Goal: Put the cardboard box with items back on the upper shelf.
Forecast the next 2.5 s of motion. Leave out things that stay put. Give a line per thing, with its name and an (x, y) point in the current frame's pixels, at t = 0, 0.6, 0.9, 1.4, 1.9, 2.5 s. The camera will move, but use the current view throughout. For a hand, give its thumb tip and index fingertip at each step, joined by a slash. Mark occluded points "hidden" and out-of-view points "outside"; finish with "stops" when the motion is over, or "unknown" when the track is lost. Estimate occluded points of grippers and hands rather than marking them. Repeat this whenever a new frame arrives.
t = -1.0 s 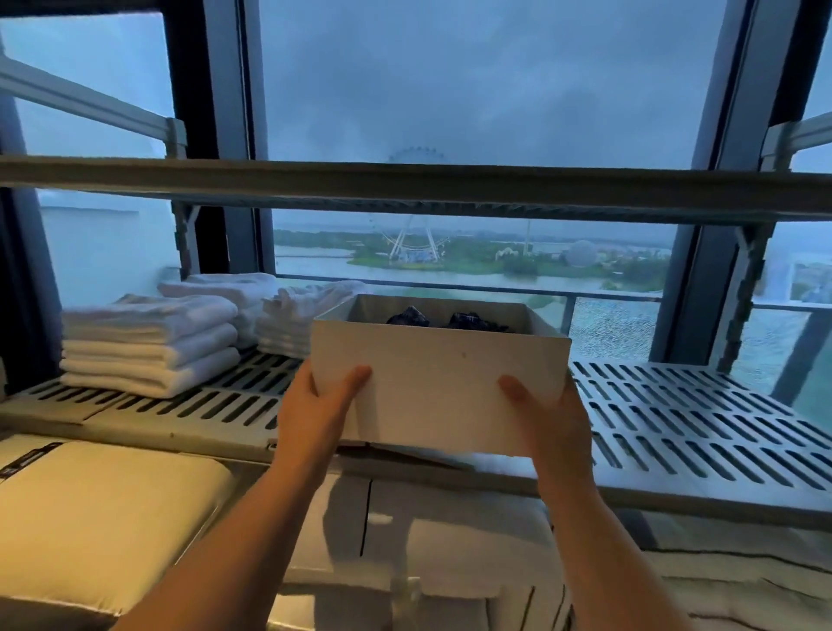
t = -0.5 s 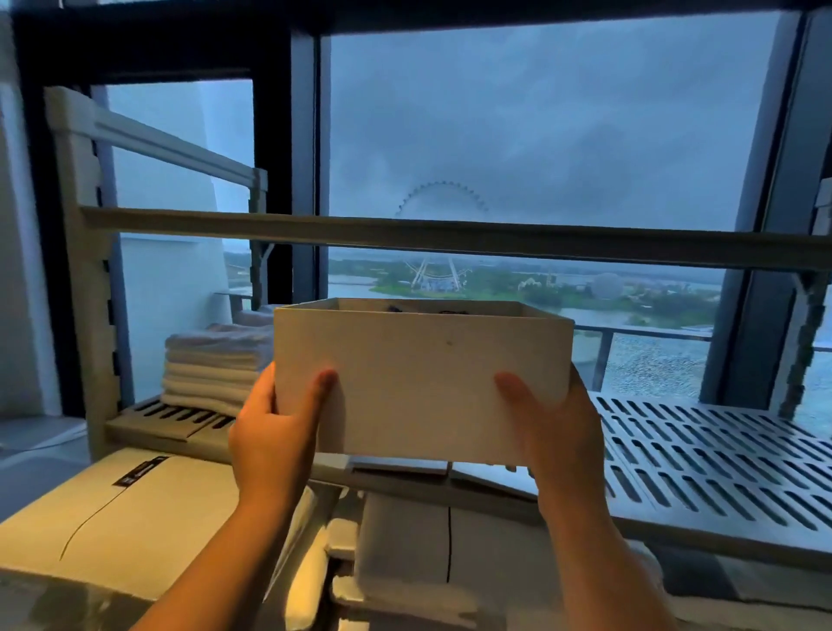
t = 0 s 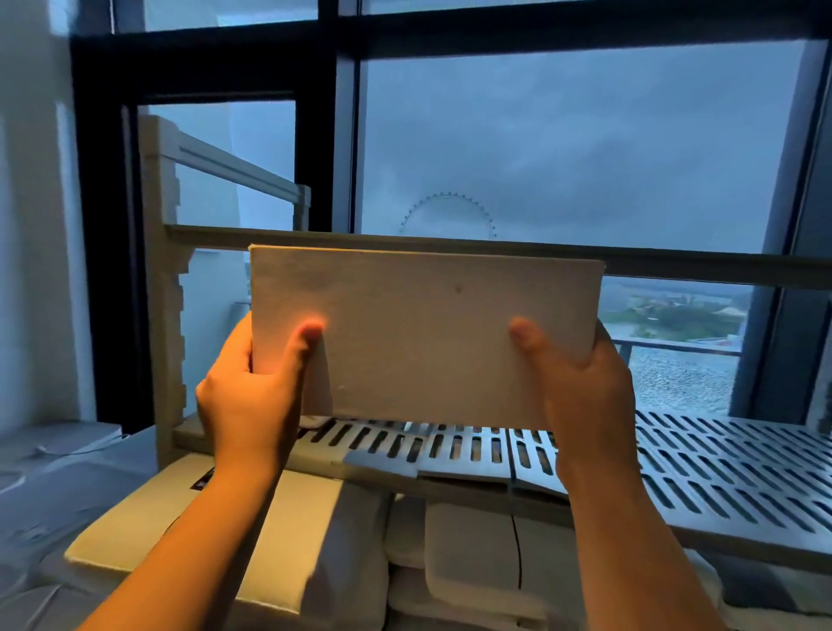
white cardboard box with items: (424, 336) (327, 210) (330, 160) (349, 173) (348, 182) (353, 192)
left hand: (303, 325)/(286, 325) (199, 201)/(192, 199) (224, 154)/(219, 176) (269, 159)/(263, 173) (280, 166)/(270, 173) (298, 191)/(278, 190)
right hand: (523, 321)/(554, 303) (423, 178)/(470, 171) (415, 118)/(457, 125) (410, 152)/(454, 152) (399, 162)/(435, 165) (403, 187)/(438, 183)

